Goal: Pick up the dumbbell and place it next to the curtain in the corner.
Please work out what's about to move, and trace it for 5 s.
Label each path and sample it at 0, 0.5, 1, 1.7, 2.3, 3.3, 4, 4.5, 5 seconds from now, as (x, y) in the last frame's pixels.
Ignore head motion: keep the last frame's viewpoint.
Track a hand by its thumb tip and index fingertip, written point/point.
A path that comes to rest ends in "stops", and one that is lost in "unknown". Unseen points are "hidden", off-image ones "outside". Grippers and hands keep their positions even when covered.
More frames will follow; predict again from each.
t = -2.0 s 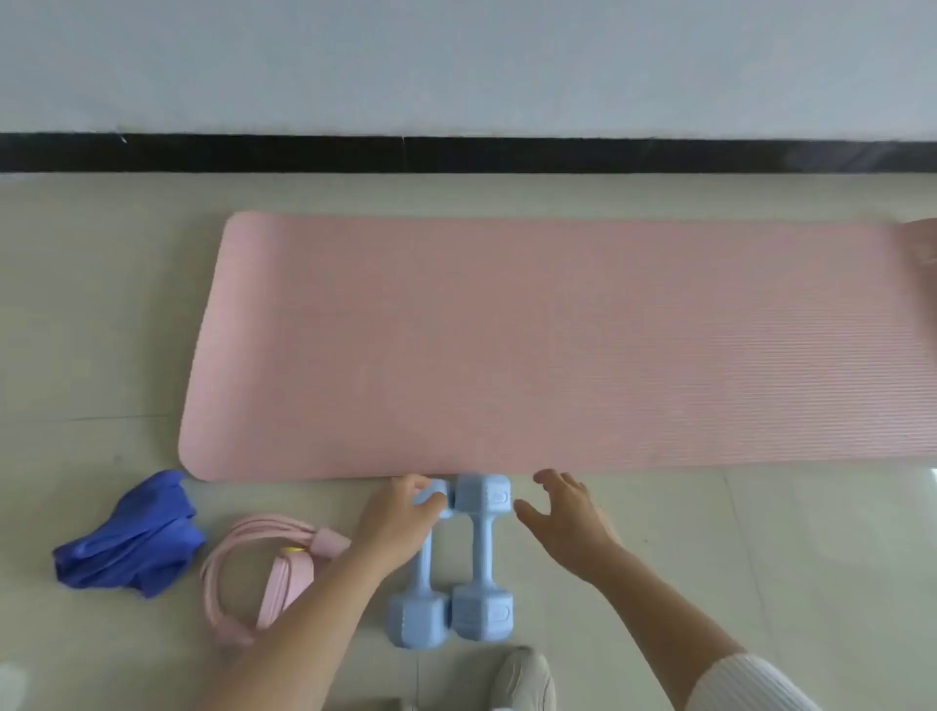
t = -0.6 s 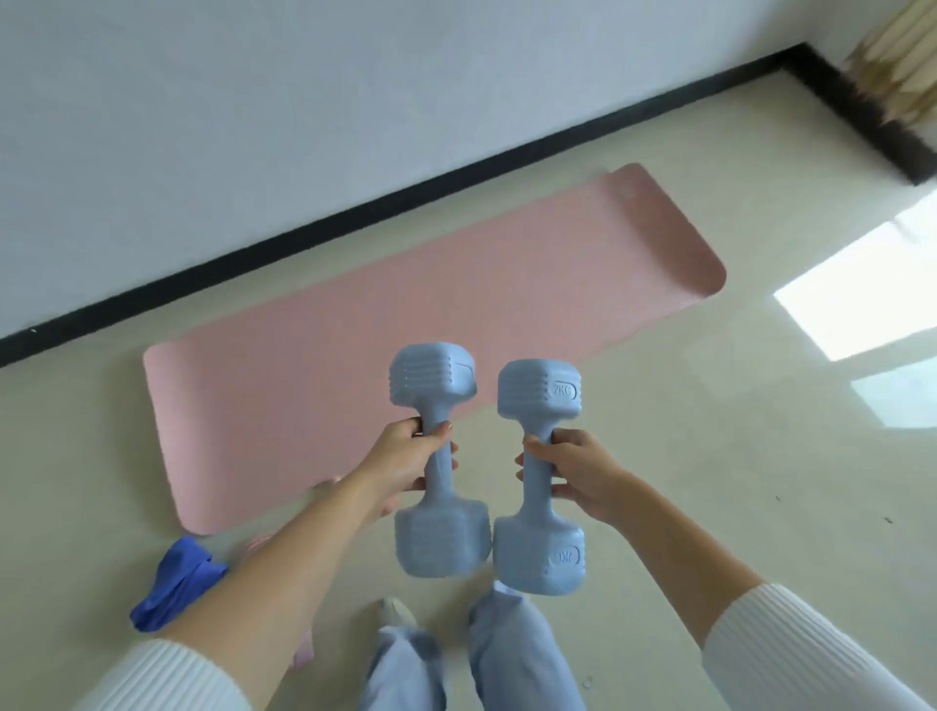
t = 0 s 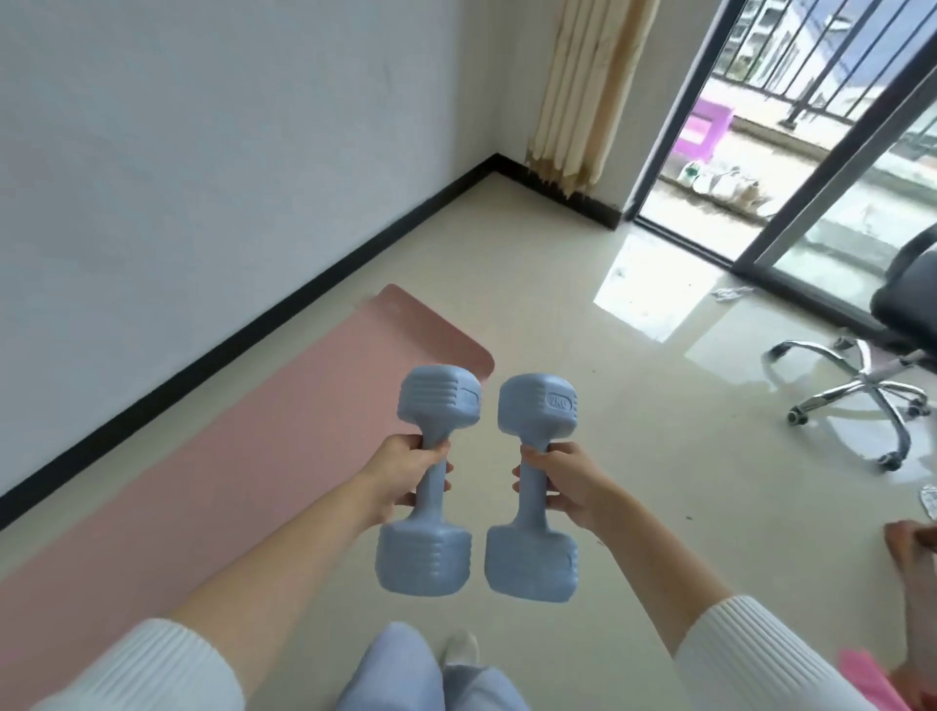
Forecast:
light blue dumbbell: (432, 481) (568, 242) (622, 137) (590, 139) (566, 212) stops
light blue dumbbell: (533, 487) (635, 261) (666, 153) (616, 152) (584, 226) stops
left hand: (450, 441)/(450, 457) (577, 232)/(572, 247) (626, 135)/(623, 147) (594, 140)/(594, 144) (570, 211)/(570, 213) (569, 216)/(569, 220) (559, 165)/(557, 168) (566, 150)/(557, 152) (544, 230)/(523, 231)
right hand: (522, 453)/(520, 458) (624, 250)/(619, 256) (660, 150)/(656, 157) (613, 151)/(612, 155) (583, 223)/(582, 225) (581, 223)/(581, 230) (582, 171)/(585, 174) (584, 152)/(578, 148) (563, 221)/(540, 215)

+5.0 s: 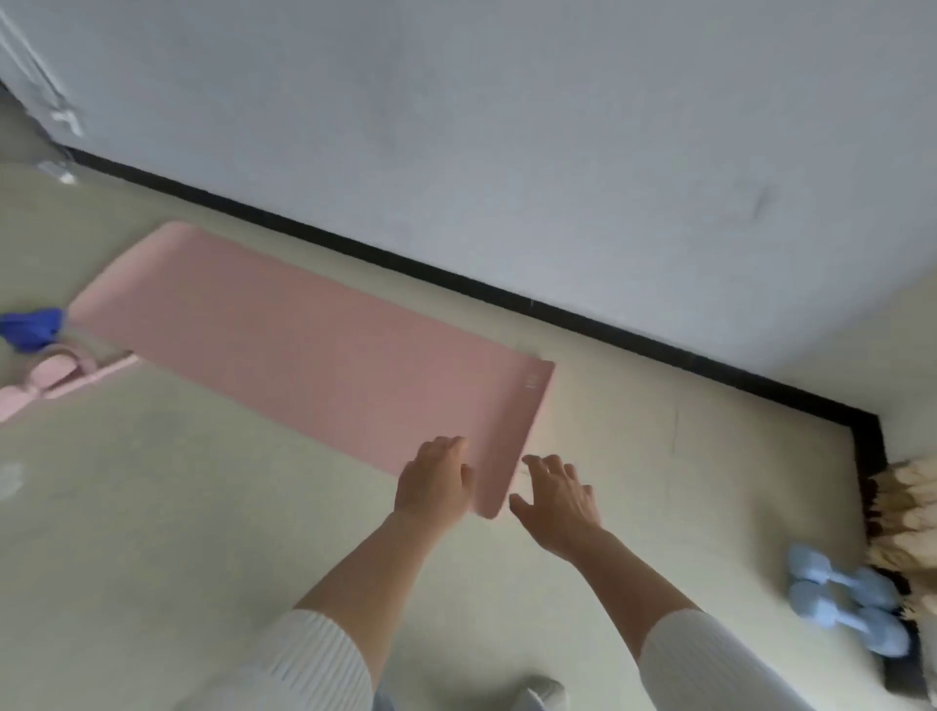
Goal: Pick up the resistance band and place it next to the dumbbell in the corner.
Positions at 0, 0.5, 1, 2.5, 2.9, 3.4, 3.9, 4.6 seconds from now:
pink pedal resistance band: (56, 372) (56, 372) (56, 372) (49, 363) outside outside (130, 303) (625, 413)
left hand: (462, 459)/(465, 432) (6, 419)/(17, 395) outside (32, 376)/(38, 372) outside outside (98, 311)/(112, 299) (623, 385)/(608, 390)
right hand: (512, 490)/(525, 453) (85, 414)/(109, 379) outside (75, 360)/(84, 359) (7, 293)/(11, 291) outside (164, 334)/(169, 339) (681, 492)/(660, 499)

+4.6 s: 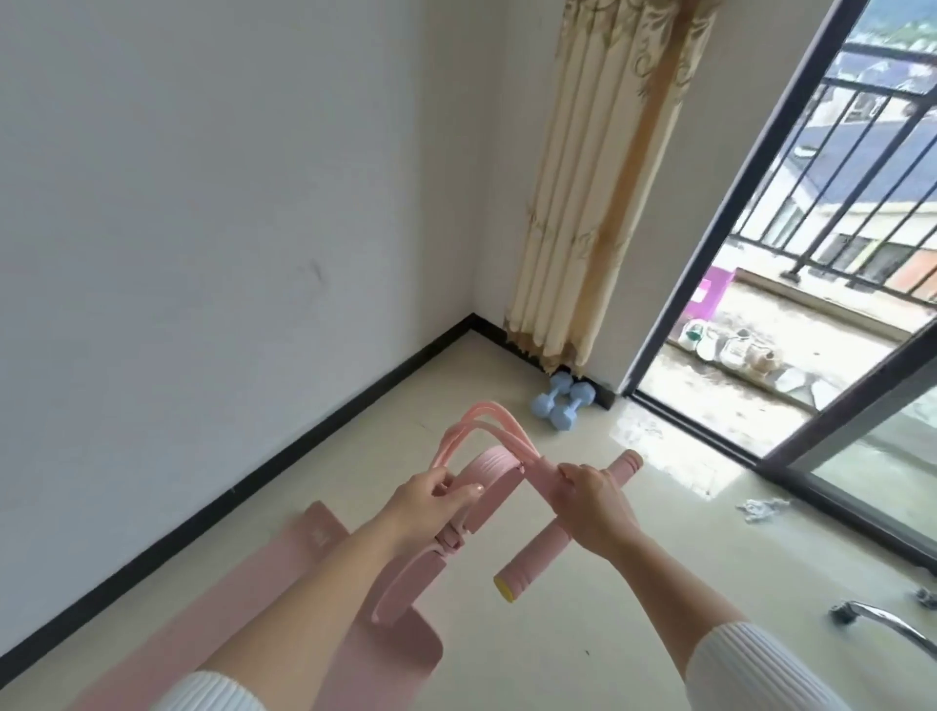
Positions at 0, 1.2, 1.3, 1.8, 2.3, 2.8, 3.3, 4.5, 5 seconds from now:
pink pedal resistance band: (490, 491) (507, 300) (504, 315) (511, 356) (518, 370) (511, 369) stops
left hand: (483, 485)/(466, 494) (503, 301)/(494, 298) (501, 317)/(491, 314) (506, 359)/(502, 358) (510, 379)/(513, 381) (502, 367)/(494, 359) (496, 364)/(491, 353) (444, 300)/(434, 299) (462, 419)/(441, 419)
right hand: (560, 482)/(562, 501) (534, 309)/(532, 316) (529, 322)/(527, 329) (525, 365)/(527, 367) (529, 376)/(531, 378) (506, 384)/(515, 378) (509, 375)/(514, 378) (469, 297)/(470, 295) (494, 403)/(481, 391)

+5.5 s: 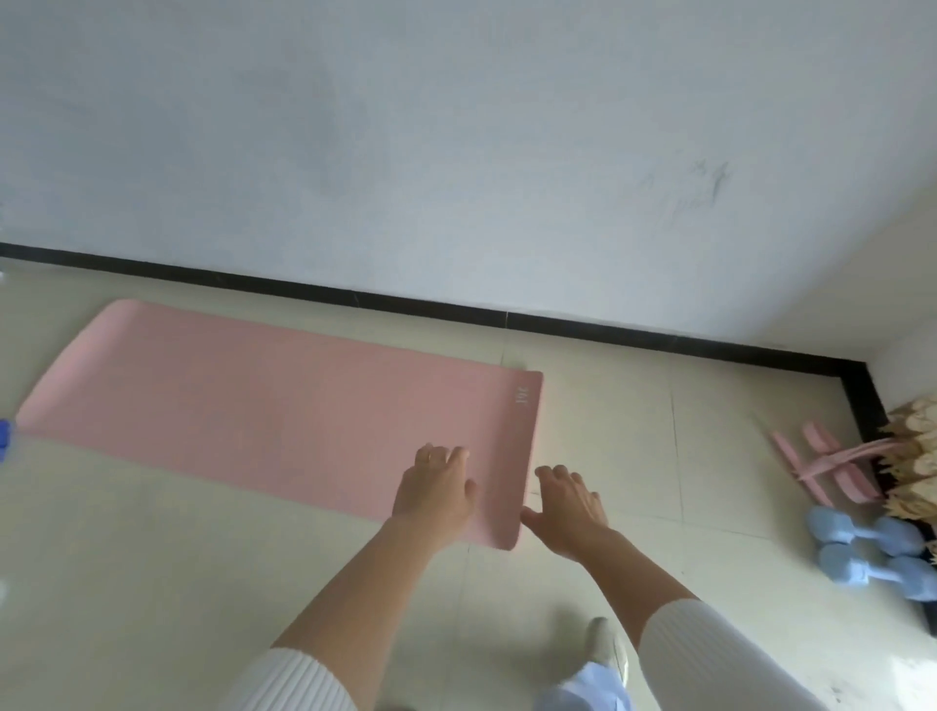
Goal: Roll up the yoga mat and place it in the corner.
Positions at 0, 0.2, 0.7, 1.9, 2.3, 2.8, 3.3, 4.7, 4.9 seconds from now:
pink yoga mat: (286, 418) (286, 418) (286, 418) (409, 424) (408, 427) (414, 433) (437, 446) (403, 434) (389, 429)
left hand: (467, 472)/(462, 447) (408, 463)/(408, 444) (407, 419)/(413, 410) (442, 465)/(453, 445) (446, 452)/(452, 449) (460, 438)/(468, 435) (472, 429)/(476, 419) (399, 422)/(412, 406) (387, 414)/(391, 418)
right hand: (523, 505)/(536, 475) (462, 501)/(481, 480) (444, 448)/(460, 448) (519, 472)/(532, 477) (487, 454)/(499, 457) (482, 461)/(496, 459) (459, 461)/(469, 456) (417, 425)/(419, 424) (399, 416)/(400, 412)

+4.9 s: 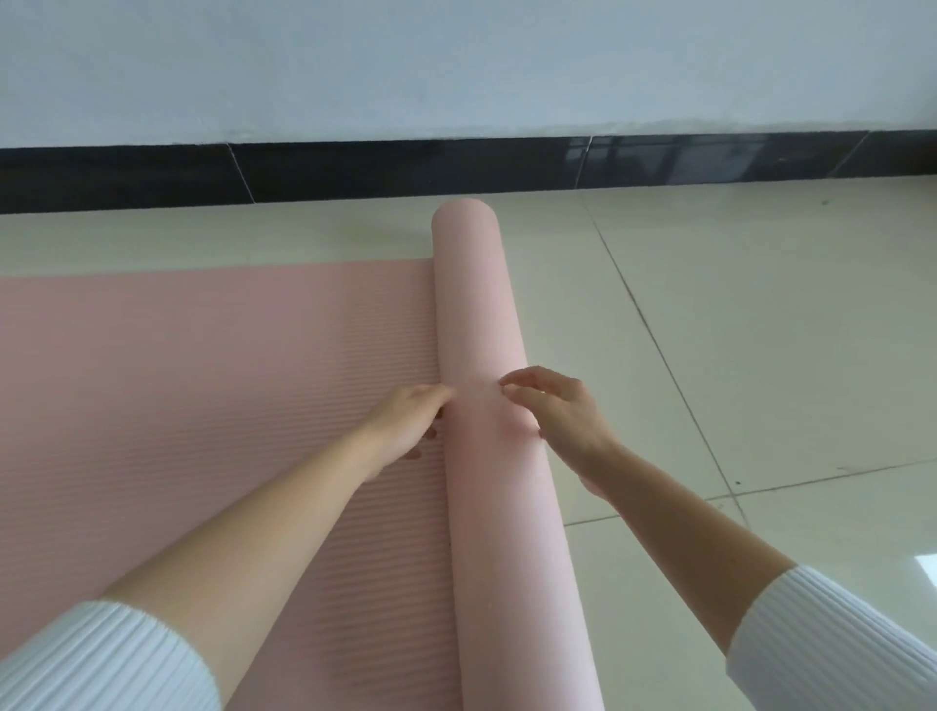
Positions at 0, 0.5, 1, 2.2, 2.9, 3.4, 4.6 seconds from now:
pink yoga mat: (483, 440) (390, 439) (296, 447) (58, 489) (296, 451) (600, 435) (452, 421)
left hand: (455, 396)/(469, 407) (345, 411)/(360, 404) (243, 455)/(247, 406) outside/(0, 448) (256, 443)/(259, 413) (578, 429)/(551, 378) (408, 430)/(418, 363)
right hand: (509, 388)/(500, 378) (414, 368)/(411, 376) (321, 371)/(335, 382) (43, 411)/(166, 414) (299, 381)/(346, 388) (593, 348)/(605, 367) (486, 325)/(488, 347)

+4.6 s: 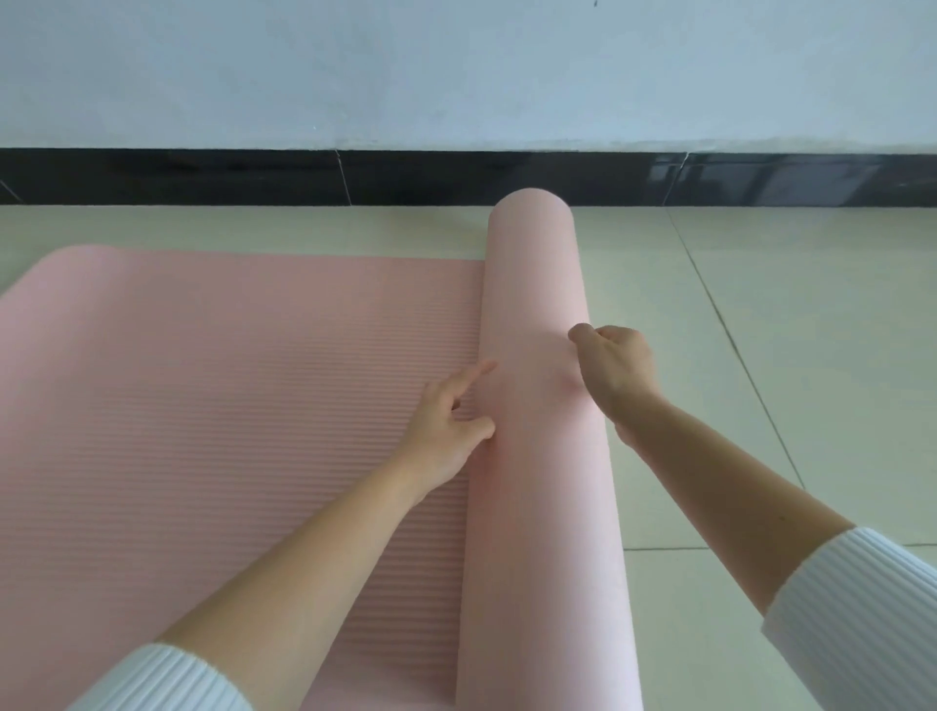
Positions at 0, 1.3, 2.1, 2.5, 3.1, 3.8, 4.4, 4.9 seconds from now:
pink yoga mat: (534, 425) (187, 438) outside outside outside (102, 439) outside hidden
left hand: (490, 429)/(504, 365) (146, 423)/(181, 391) outside outside outside outside/(7, 395) outside unknown
right hand: (578, 333)/(580, 355) (209, 319)/(230, 340) (44, 338)/(24, 291) outside outside/(65, 405) (141, 347)/(184, 361) outside unknown

